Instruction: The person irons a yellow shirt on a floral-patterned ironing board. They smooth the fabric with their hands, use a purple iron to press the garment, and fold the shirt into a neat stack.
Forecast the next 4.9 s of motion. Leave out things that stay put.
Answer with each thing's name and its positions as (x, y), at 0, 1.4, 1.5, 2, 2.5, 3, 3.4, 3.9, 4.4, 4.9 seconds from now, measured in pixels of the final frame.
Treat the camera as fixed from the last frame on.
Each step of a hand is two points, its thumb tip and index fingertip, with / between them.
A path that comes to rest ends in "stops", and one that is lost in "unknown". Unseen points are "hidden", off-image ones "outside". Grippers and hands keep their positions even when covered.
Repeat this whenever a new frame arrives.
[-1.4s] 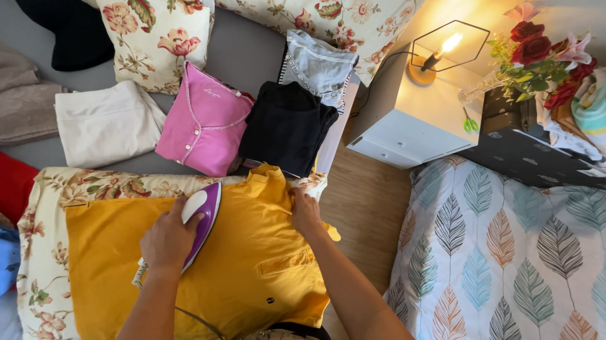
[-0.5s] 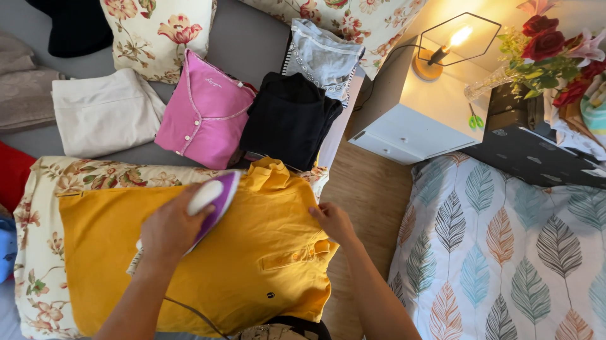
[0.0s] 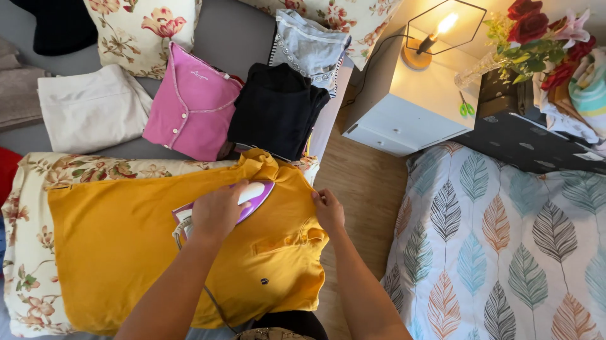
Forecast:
purple and white iron: (225, 206) (101, 236) (96, 239) (102, 252) (206, 234) (202, 253) (188, 234) (116, 260) (7, 312) (19, 305)
yellow polo shirt: (194, 247) (171, 263) (171, 263) (171, 263) (171, 263) (171, 263) (171, 263) (171, 263) (151, 268) (172, 246)
left hand: (245, 204)/(246, 188) (102, 227)/(80, 220) (96, 229)/(72, 225) (110, 261)/(75, 232) (222, 219)/(213, 197) (221, 244)/(214, 218) (207, 218)/(201, 196) (122, 245)/(114, 225) (44, 278)/(36, 267) (81, 263)/(68, 274)
right hand: (312, 192)/(313, 198) (255, 227)/(257, 201) (259, 225)/(260, 200) (259, 260)/(252, 236) (263, 270)/(250, 246) (262, 273)/(254, 246) (264, 272)/(256, 245) (261, 268)/(258, 242) (258, 250)/(258, 241) (313, 191)/(321, 185)

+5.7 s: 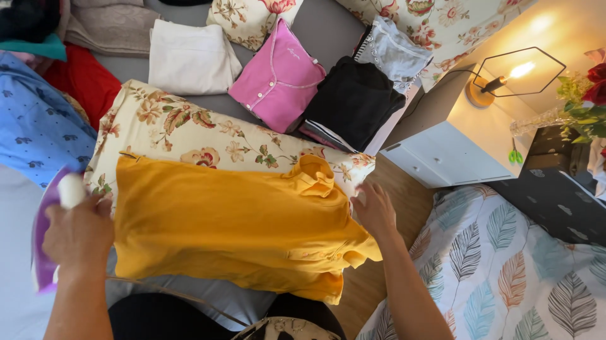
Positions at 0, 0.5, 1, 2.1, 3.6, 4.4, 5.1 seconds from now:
purple and white iron: (55, 229) (228, 207) (202, 185) (170, 190) (248, 174) stops
yellow polo shirt: (237, 223) (237, 231) (236, 220) (216, 219) (226, 215) (226, 213) (238, 212)
left hand: (104, 198)/(96, 196) (247, 221)/(256, 196) (223, 187)/(223, 163) (195, 185)/(184, 165) (272, 179)/(273, 160) (271, 170)/(265, 153) (266, 168)/(253, 152)
right hand: (353, 199)/(357, 189) (339, 184)/(313, 177) (324, 170)/(325, 166) (270, 162)/(271, 157) (328, 182)/(331, 195) (334, 170)/(333, 181) (312, 153)/(320, 138)

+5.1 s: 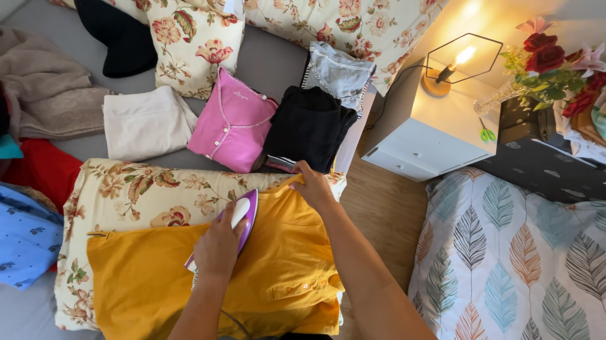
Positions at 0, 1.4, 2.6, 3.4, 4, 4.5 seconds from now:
purple and white iron: (229, 229) (239, 234) (237, 207) (232, 185) (234, 180) (248, 154)
yellow polo shirt: (227, 274) (227, 268) (221, 269) (211, 264) (216, 264) (222, 262)
left hand: (246, 220)/(230, 206) (247, 218)/(233, 203) (235, 196)/(235, 176) (257, 194)/(253, 190) (257, 185)/(257, 188) (251, 189)/(240, 165)
right hand: (291, 189)/(295, 173) (310, 207)/(311, 205) (318, 201)/(320, 206) (310, 199)/(311, 205) (307, 188)/(310, 194) (311, 207)/(316, 213)

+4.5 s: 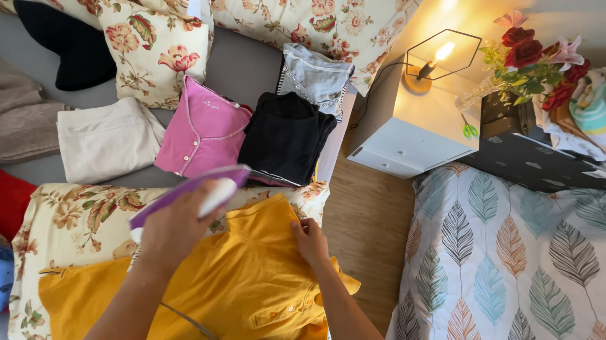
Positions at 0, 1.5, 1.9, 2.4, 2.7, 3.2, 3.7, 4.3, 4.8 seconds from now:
purple and white iron: (191, 200) outside outside outside stops
yellow polo shirt: (204, 283) (204, 286) (204, 286) (206, 290) (214, 289) (204, 295) (182, 202) (209, 257) (207, 256)
left hand: (222, 213)/(210, 188) outside outside (79, 324)/(52, 324) (93, 334)/outside outside/(0, 321) outside outside (142, 312)/(128, 279)
right hand: (292, 222)/(298, 226) (204, 270)/(204, 248) (179, 310)/(170, 287) (310, 262)/(323, 240) (318, 274)/(324, 271) (348, 214)/(352, 205) (407, 213)/(399, 204) (350, 268)/(364, 274) (309, 241)/(325, 222)

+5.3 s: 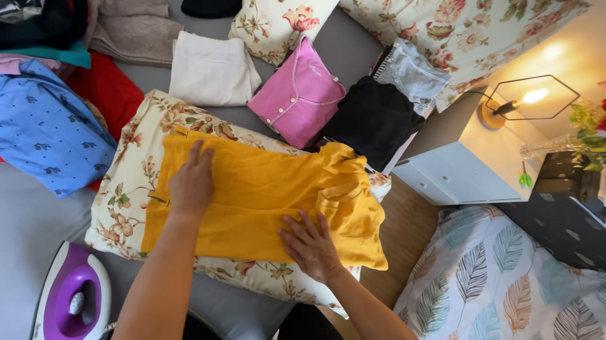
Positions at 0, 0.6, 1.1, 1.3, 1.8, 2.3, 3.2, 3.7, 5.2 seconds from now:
purple and white iron: (73, 297) (73, 297) (73, 297) (73, 297) (73, 297) (73, 297) (75, 308) (217, 243) (106, 267)
yellow polo shirt: (260, 200) (260, 193) (254, 200) (261, 198) (264, 202) (264, 201) (277, 199) (277, 199) (267, 203)
left hand: (206, 169)/(209, 150) (211, 139)/(212, 131) (253, 184)/(254, 174) (323, 217)/(329, 194) (325, 226)/(343, 196) (279, 274)/(291, 258) (123, 289)/(83, 288) (237, 266)/(235, 235) (156, 245)/(143, 238)
right hand: (286, 249)/(281, 229) (285, 251)/(278, 229) (355, 207)/(353, 192) (360, 204)/(351, 191) (366, 218)/(374, 187) (374, 252)/(369, 240) (277, 261)/(278, 237) (323, 254)/(324, 230) (368, 256)/(379, 248)

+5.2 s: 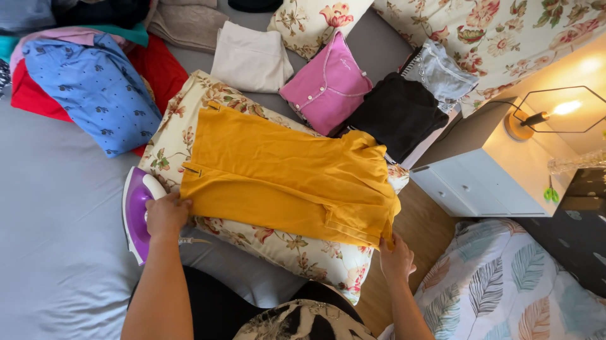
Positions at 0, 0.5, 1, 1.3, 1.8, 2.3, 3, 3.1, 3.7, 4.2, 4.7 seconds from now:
purple and white iron: (144, 213) (143, 215) (146, 213) (145, 214) (168, 195) (146, 206) (260, 187) (258, 185) (243, 166) (219, 170) (249, 163)
yellow polo shirt: (289, 179) (288, 178) (286, 175) (291, 177) (297, 176) (290, 191) (295, 199) (289, 199) (285, 204) (289, 206) (293, 204)
left hand: (188, 202)/(177, 195) (189, 203)/(174, 198) (177, 204)/(168, 208) (189, 210)/(165, 193) (204, 214)/(205, 193) (180, 222)/(179, 208) (260, 201)/(277, 181) (266, 200)/(274, 182) (251, 181)/(255, 156) (226, 189)/(229, 165) (258, 183)/(260, 163)
right hand: (380, 240)/(392, 234) (385, 241)/(382, 247) (406, 240)/(399, 244) (404, 239)/(404, 245) (371, 240)/(363, 232) (375, 255)/(365, 250) (379, 197)/(385, 203) (377, 194)/(389, 199) (381, 171)/(380, 173) (377, 165)/(380, 162) (386, 170)/(381, 151)

